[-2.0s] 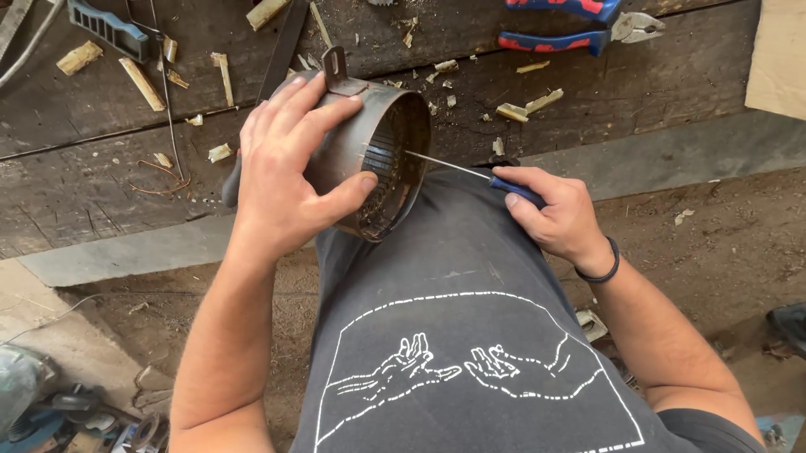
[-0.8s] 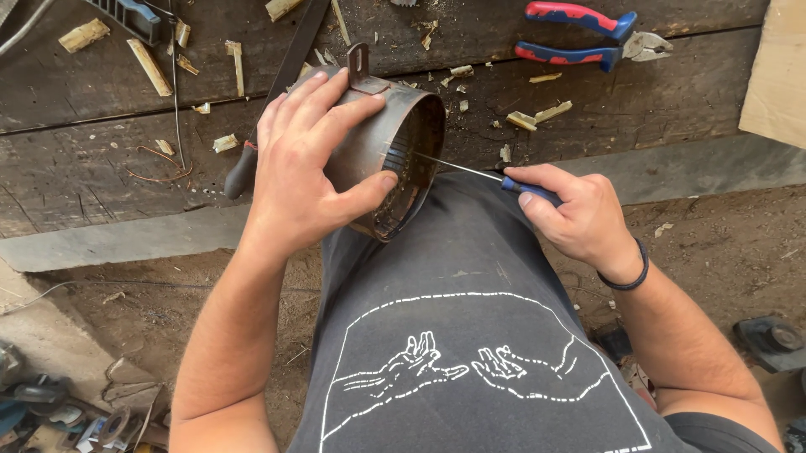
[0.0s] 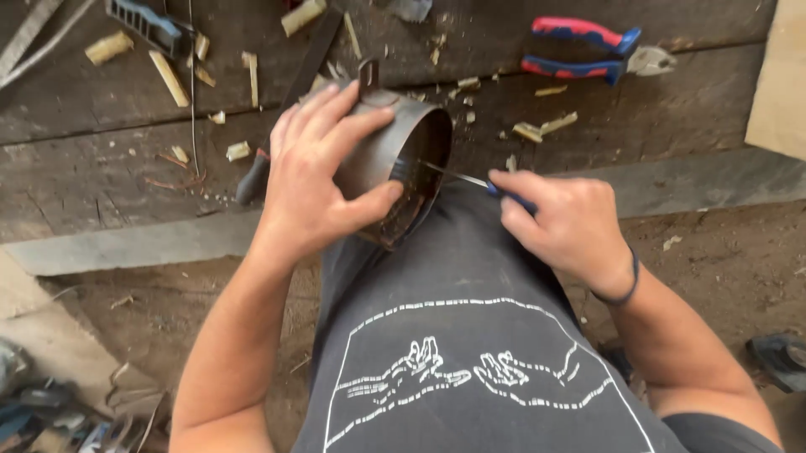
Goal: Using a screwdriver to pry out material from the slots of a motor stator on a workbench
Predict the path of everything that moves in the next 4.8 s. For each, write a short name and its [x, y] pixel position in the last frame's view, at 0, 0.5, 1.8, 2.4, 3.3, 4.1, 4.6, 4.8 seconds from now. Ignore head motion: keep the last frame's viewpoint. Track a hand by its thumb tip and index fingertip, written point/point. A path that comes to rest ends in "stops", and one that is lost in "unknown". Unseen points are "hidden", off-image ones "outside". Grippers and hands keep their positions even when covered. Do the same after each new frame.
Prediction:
rusty cylindrical motor stator: [390, 166] [390, 169] [381, 171] [380, 171] [379, 170] [373, 171] [308, 184] [318, 192]
blue-handled screwdriver: [494, 189] [510, 195] [505, 199] [503, 203] [499, 201] [485, 199] [485, 202] [442, 209]
left hand: [395, 190]/[388, 115] [399, 194]/[391, 120] [385, 199]/[374, 122] [383, 199]/[373, 123] [381, 197]/[371, 122] [368, 195]/[366, 117] [245, 203]/[251, 139] [262, 228]/[257, 169]
right hand: [516, 199]/[496, 179] [534, 203]/[515, 185] [527, 210]/[511, 192] [527, 216]/[512, 194] [523, 213]/[508, 193] [508, 209]/[492, 188] [514, 247]/[525, 203] [462, 236]/[471, 209]

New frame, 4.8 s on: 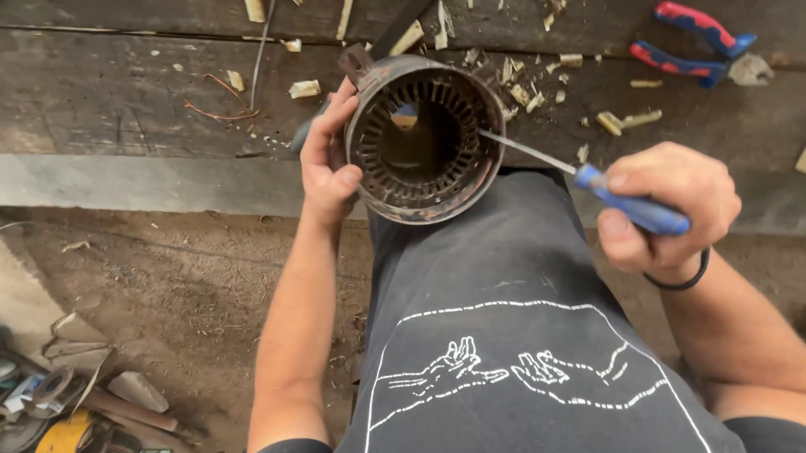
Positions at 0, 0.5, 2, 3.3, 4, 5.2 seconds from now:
rusty cylindrical motor stator: [424, 141] [469, 135] [469, 90] [461, 91] [465, 106] [467, 125]
blue-handled screwdriver: [586, 176] [638, 180] [609, 178] [530, 138] [554, 115] [596, 151]
left hand: [358, 171]/[355, 103] [410, 171]/[397, 108] [542, 137]/[579, 104] [466, 34]/[474, 31] [469, 58]/[485, 45] [487, 92]/[538, 107]
right hand: [611, 208]/[622, 181] [665, 206]/[665, 192] [613, 220]/[653, 193] [526, 149]/[540, 149] [566, 108]/[572, 126] [607, 163]/[633, 168]

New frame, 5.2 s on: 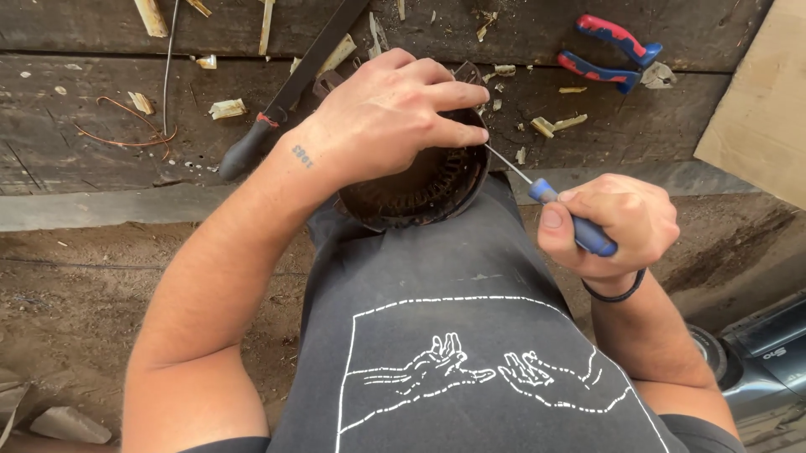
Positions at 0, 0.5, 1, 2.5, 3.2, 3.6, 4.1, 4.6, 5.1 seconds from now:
rusty cylindrical motor stator: [413, 157] [411, 155] [406, 156] [443, 201] [444, 218] [426, 228] [418, 179] [439, 194] [431, 159]
blue-handled screwdriver: [539, 189] [514, 183] [485, 174] [628, 68] hidden hidden [677, 237] [563, 240] [530, 257]
left hand: [431, 124]/[481, 138] [432, 126]/[478, 139] [431, 129]/[473, 129] [481, 173]/[501, 156] [508, 256]/[523, 249] [483, 261]/[505, 255] [448, 123]/[470, 112] [466, 145]/[486, 129] [474, 234]/[517, 194]
right hand: [549, 201]/[572, 205] [521, 195]/[532, 202] [482, 181]/[495, 194] [588, 87]/[578, 71] [478, 136]/[485, 134] unknown

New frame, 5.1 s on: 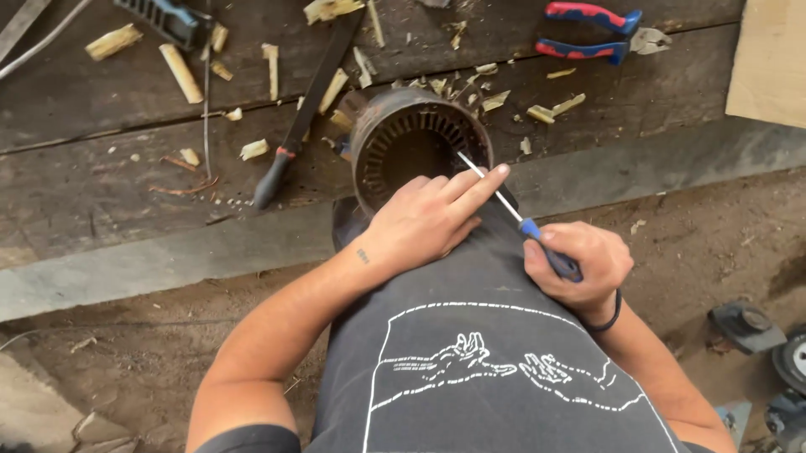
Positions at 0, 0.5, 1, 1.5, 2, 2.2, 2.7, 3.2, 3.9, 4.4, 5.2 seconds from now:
rusty cylindrical motor stator: [418, 154] [418, 150] [413, 149] [408, 149] [410, 145] [410, 145] [409, 146] [405, 146] stops
blue-handled screwdriver: [526, 226] [531, 221] [530, 210] [533, 208] [528, 209] [529, 208] [527, 207] [527, 195] [505, 183] [459, 157] [531, 189]
left hand: [474, 217]/[501, 168] [474, 213]/[502, 166] [471, 210]/[498, 160] [466, 205]/[493, 158] [469, 204]/[493, 159] [468, 203]/[492, 159] [465, 206]/[491, 161] [460, 198]/[485, 157] [452, 195]/[480, 162] [450, 207]/[443, 221] [456, 201]/[480, 174]
right hand: [522, 239]/[543, 239] [529, 232]/[546, 231] [531, 216]/[546, 218] [540, 216]/[558, 217] [537, 224]/[554, 220] [540, 224]/[556, 219] [538, 219]/[555, 219] [535, 199]/[556, 206] [509, 182]/[538, 203] [462, 154]/[492, 172] [536, 197]/[558, 197]

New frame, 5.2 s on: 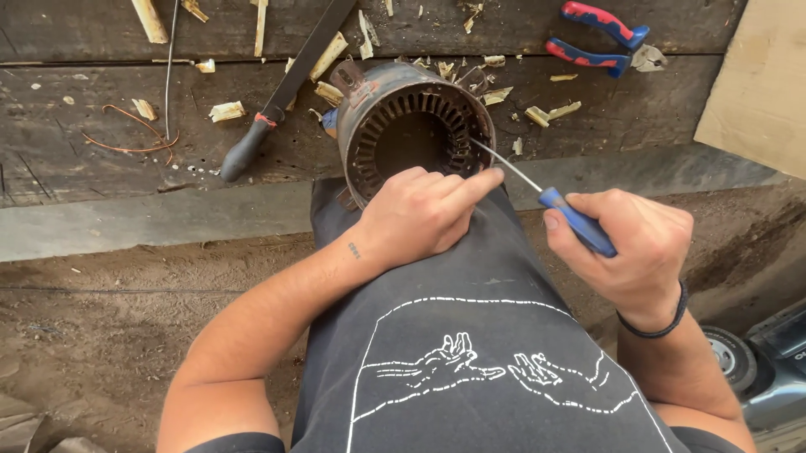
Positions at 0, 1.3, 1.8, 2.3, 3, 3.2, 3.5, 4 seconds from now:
blue-handled screwdriver: [548, 198] [560, 194] [557, 194] [553, 193] [535, 172] [543, 158] [499, 167] [485, 150]
left hand: [464, 199]/[496, 175] [468, 209]/[501, 153] [468, 208]/[499, 155] [467, 206]/[497, 154] [459, 190]/[476, 182] [442, 195]/[454, 188] [445, 202]/[458, 195] [445, 196]/[458, 188]
right hand: [553, 208]/[574, 210] [568, 201]/[583, 208] [563, 202]/[585, 206] [557, 203]/[582, 206] [536, 172]/[566, 187] [552, 159]/[579, 175] [499, 172]/[527, 183] [483, 146]/[512, 168]

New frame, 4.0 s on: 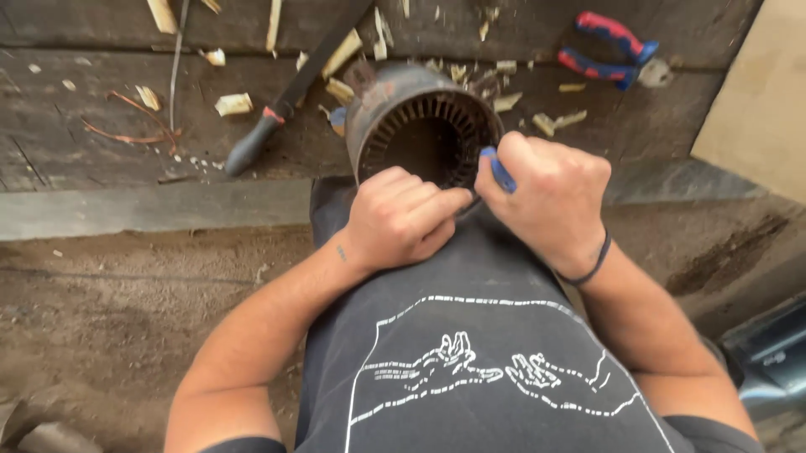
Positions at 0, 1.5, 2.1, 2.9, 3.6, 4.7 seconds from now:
blue-handled screwdriver: [491, 159] [525, 221] [517, 224] [496, 225] [491, 223] [556, 184]
left hand: [451, 204]/[465, 196] [473, 217]/[503, 152] [472, 219]/[501, 157] [469, 218]/[495, 153] [468, 218]/[492, 155] [415, 167]/[421, 172]
right hand: [489, 155]/[518, 178] [519, 237]/[534, 240] [515, 237]/[521, 245] [490, 249]/[495, 241] [483, 244]/[494, 245] [553, 197]/[565, 198]

